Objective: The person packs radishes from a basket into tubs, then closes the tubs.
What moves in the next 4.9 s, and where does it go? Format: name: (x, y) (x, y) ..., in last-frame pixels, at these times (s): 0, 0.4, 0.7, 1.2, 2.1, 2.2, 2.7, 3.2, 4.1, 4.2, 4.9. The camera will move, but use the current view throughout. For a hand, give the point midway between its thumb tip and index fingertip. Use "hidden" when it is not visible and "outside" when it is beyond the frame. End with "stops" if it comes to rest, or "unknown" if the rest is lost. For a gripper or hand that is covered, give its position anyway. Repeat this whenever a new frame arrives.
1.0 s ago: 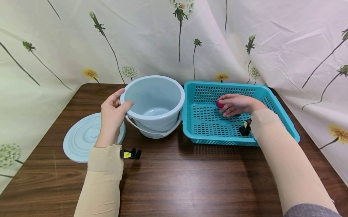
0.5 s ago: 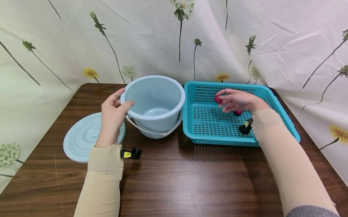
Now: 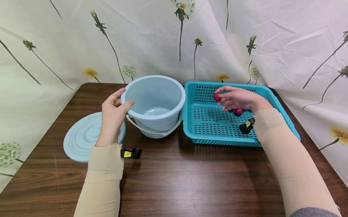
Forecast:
red radish: (217, 96) (215, 94) (213, 92) (206, 87) (186, 83) (183, 84) (169, 92) (163, 90) (153, 89) (152, 90) (166, 110)
right hand: (210, 94) (208, 92) (207, 88) (200, 84) (181, 81) (178, 82) (166, 91) (158, 88) (147, 86) stops

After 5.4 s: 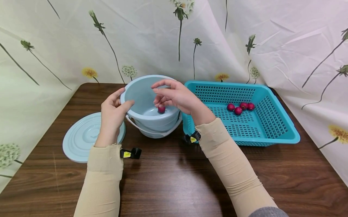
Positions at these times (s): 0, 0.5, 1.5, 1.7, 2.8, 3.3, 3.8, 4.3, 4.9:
right hand: (147, 89) (149, 88) (167, 94) (171, 96) (191, 106) (196, 109) (202, 109) (213, 105) (225, 96)

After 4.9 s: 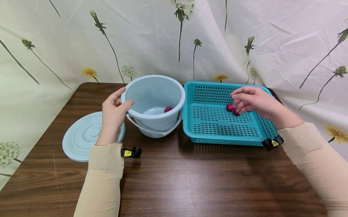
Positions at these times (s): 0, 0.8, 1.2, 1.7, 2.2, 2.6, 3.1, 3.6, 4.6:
red radish: (237, 112) (237, 112) (237, 112) (239, 112) (242, 115) (242, 114) (239, 109) (239, 102) (232, 95)
right hand: (225, 96) (229, 93) (228, 98) (229, 105) (230, 112) (230, 112) (229, 105) (229, 99) (222, 93)

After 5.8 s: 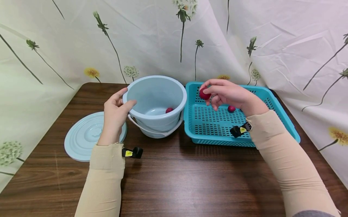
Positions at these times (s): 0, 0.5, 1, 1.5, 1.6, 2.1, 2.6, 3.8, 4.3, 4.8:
red radish: (205, 94) (190, 93) (180, 92) (163, 104) (160, 106) hidden hidden hidden hidden hidden
right hand: (196, 91) (181, 89) (172, 89) (172, 90) (173, 90) (179, 90) (192, 89) (217, 91) (220, 99) (222, 102)

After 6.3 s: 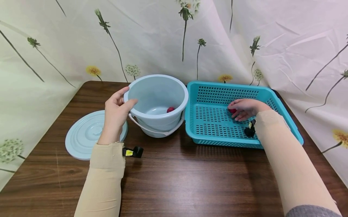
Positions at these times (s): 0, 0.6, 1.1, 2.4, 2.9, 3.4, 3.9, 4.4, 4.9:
red radish: (232, 110) (224, 100) (220, 93) (198, 85) (190, 86) (182, 87) (178, 87) (170, 95) (161, 109)
right hand: (221, 108) (215, 97) (210, 91) (189, 84) (179, 87) (172, 88) (167, 88) (165, 89) (171, 86)

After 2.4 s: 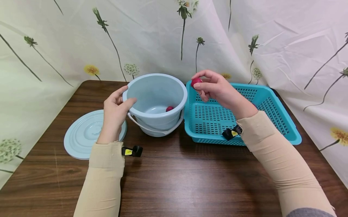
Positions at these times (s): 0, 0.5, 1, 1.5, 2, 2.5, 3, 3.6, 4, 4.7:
red radish: (196, 84) (189, 85) (181, 86) (176, 87) (169, 94) (160, 109) stops
right hand: (188, 83) (178, 86) (170, 87) (166, 88) (164, 88) (170, 85) (190, 76) (205, 77) (216, 80) (221, 86)

